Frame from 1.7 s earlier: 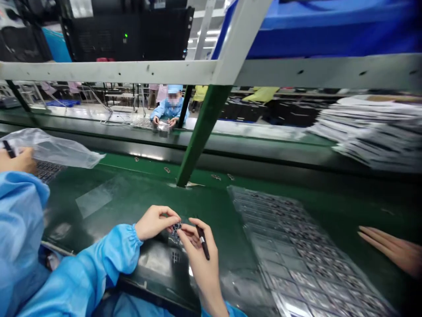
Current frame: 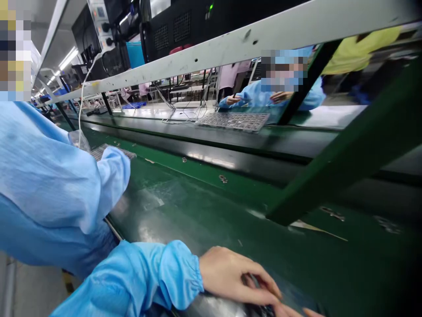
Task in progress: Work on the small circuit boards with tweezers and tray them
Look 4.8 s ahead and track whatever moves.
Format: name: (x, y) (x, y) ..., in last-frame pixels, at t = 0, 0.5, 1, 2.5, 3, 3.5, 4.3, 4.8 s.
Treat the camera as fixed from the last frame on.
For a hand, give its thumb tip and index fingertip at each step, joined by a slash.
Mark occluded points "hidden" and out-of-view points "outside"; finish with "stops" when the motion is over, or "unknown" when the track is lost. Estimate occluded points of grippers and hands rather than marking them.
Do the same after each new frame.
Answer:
small circuit board: hidden hidden (267, 303) (263, 294) (255, 289) (253, 304) outside outside
left hand: (277, 303)/(280, 295) (269, 301)/(269, 294) (270, 296)/(274, 295) (271, 293)/(257, 286) unknown

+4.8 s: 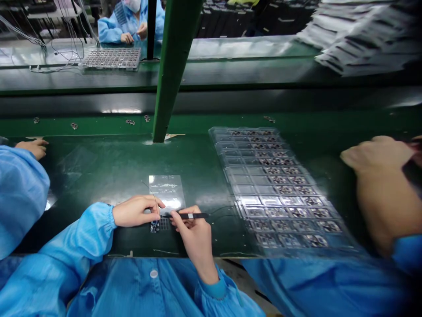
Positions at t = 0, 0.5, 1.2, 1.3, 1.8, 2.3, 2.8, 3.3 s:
black tweezers: (187, 216) (185, 215) (191, 218) (191, 218) (190, 218) (190, 219) (197, 220) (179, 216)
right hand: (171, 210)/(178, 216) (172, 209)/(177, 217) (177, 211)/(181, 217) (176, 211)/(180, 216) (175, 211)/(180, 217) (175, 212)/(179, 217) (188, 210)/(182, 210) (164, 217)/(169, 210)

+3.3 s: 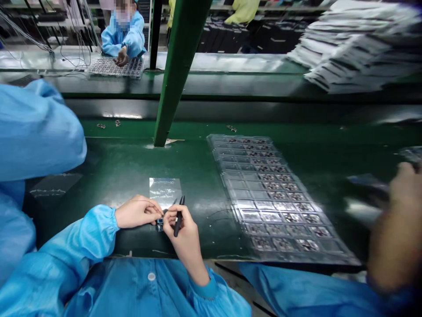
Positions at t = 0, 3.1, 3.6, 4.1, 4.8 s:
black tweezers: (179, 217) hidden hidden (187, 223) (184, 218)
small circuit board: hidden hidden hidden (360, 196) (160, 216)
left hand: (161, 216)/(161, 219) (305, 234)/(324, 234) (318, 239)/(329, 237) (380, 205)/(358, 195) (161, 211)/(161, 208)

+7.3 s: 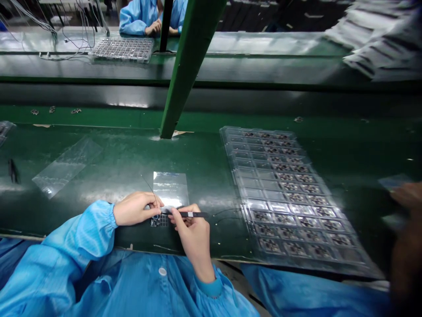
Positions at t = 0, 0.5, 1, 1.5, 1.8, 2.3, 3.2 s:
black tweezers: (186, 214) (194, 219) (192, 220) (192, 220) (192, 219) (191, 220) (184, 220)
left hand: (160, 211)/(155, 215) (162, 210)/(159, 212) (162, 210)/(159, 212) (162, 210)/(159, 213) (163, 211)/(160, 213) (161, 209)/(159, 211) (160, 214)/(164, 212)
right hand: (172, 208)/(177, 215) (180, 212)/(184, 217) (177, 212)/(182, 216) (176, 211)/(181, 217) (176, 211)/(181, 217) (177, 212)/(181, 218) (168, 213)/(170, 208)

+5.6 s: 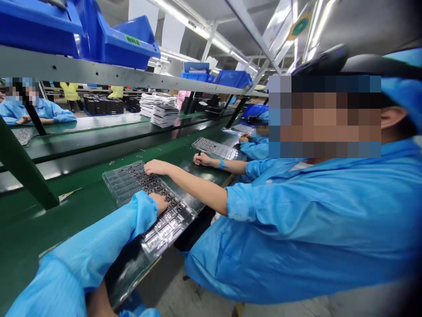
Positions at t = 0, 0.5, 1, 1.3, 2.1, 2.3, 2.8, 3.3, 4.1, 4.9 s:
black tweezers: hidden hidden (96, 280) (97, 277) (66, 286) (73, 288) (72, 289) (75, 284) (74, 288) (79, 282)
small circuit board: hidden hidden (195, 186) (88, 260) (57, 288) (48, 296) (45, 312) (47, 312) (47, 316) outside
left hand: (158, 212)/(166, 208) (161, 208)/(164, 209) (188, 191)/(208, 165) (84, 257)/(92, 252) unknown

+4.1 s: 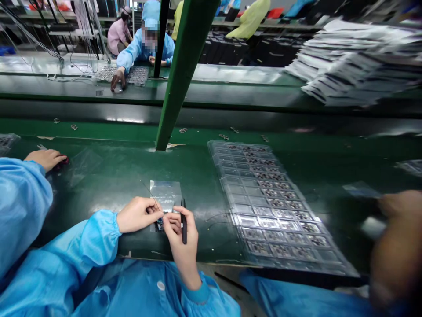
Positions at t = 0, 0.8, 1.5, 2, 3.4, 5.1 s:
black tweezers: (184, 223) (181, 219) (182, 220) (189, 224) (187, 223) (195, 224)
left hand: (162, 213)/(160, 216) (154, 216)/(150, 220) (154, 216)/(152, 219) (160, 217)/(156, 220) (160, 218)/(156, 221) (117, 125)/(115, 123)
right hand: (166, 216)/(173, 209) (167, 212)/(171, 217) (170, 213)/(176, 218) (175, 216)/(181, 221) (172, 216)/(179, 221) (188, 215)/(184, 209)

